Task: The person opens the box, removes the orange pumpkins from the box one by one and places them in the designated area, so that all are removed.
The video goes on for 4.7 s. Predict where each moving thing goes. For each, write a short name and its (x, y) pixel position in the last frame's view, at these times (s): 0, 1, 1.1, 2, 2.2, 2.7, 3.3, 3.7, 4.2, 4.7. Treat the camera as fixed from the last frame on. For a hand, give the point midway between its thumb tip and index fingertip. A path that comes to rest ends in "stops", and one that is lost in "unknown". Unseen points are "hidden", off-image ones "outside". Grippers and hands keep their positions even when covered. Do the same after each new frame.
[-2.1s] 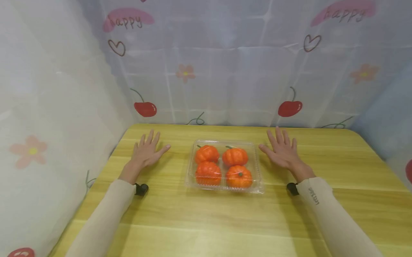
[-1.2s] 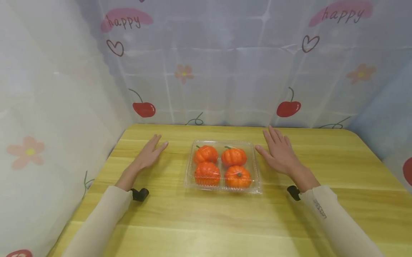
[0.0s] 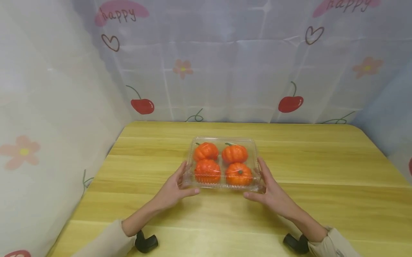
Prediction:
right hand: (253, 173) (255, 170) (254, 170) (255, 169) (255, 169) (257, 169) (254, 172) (254, 172) (253, 169) (241, 163)

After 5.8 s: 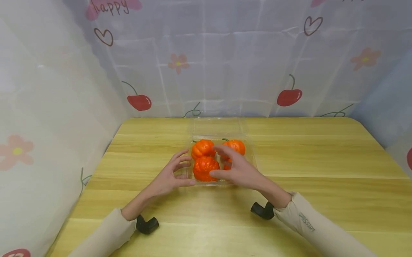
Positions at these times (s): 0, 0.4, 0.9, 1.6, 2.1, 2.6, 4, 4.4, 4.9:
small orange pumpkin: (206, 168) (206, 168) (205, 168) (202, 169) (202, 169) (202, 168) (206, 163) (211, 164) (217, 166)
right hand: (212, 161) (208, 163) (206, 164) (206, 166) (206, 166) (206, 165) (212, 162) (218, 162) (223, 167)

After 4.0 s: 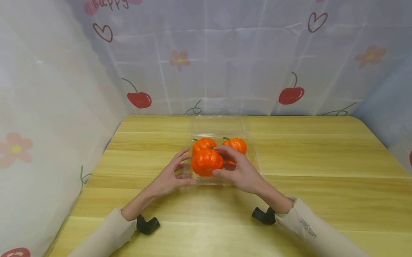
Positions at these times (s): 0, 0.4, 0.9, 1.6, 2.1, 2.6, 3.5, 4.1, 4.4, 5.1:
small orange pumpkin: (207, 162) (212, 164) (219, 166) (234, 164) (243, 167) (250, 164) (269, 153) (276, 150) stops
right hand: (213, 161) (219, 162) (225, 167) (239, 167) (247, 165) (257, 159) (274, 151) (280, 146) (279, 148) (279, 150)

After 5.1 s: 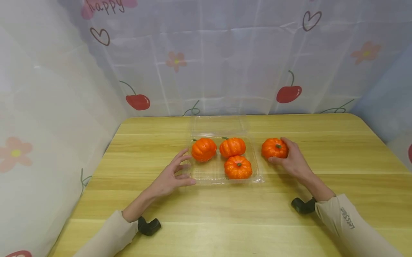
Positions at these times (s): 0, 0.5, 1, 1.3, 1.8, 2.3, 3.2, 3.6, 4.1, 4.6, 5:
right hand: (278, 148) (279, 148) (281, 146) (279, 148) (255, 155) (236, 162) (232, 166) stops

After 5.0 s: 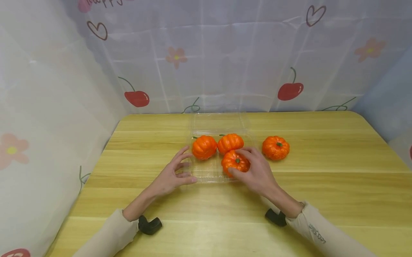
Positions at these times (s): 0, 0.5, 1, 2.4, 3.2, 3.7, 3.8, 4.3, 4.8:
small orange pumpkin: (236, 163) (237, 162) (239, 162) (259, 157) (273, 163) (285, 165) (286, 166) (293, 164) (300, 160)
right hand: (233, 161) (235, 160) (236, 160) (258, 155) (272, 159) (284, 162) (285, 162) (292, 159) (299, 155)

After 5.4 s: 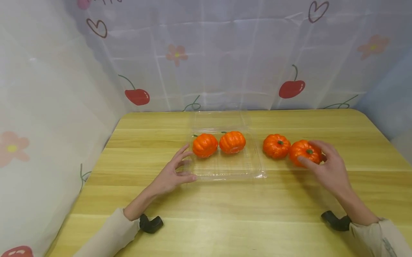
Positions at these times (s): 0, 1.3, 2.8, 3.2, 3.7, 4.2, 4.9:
small orange pumpkin: (232, 142) (232, 142) (232, 142) (232, 142) (232, 142) (232, 145) (234, 151)
right hand: (306, 149) (307, 141) (307, 137) (281, 139) (239, 133) (233, 138) (235, 146)

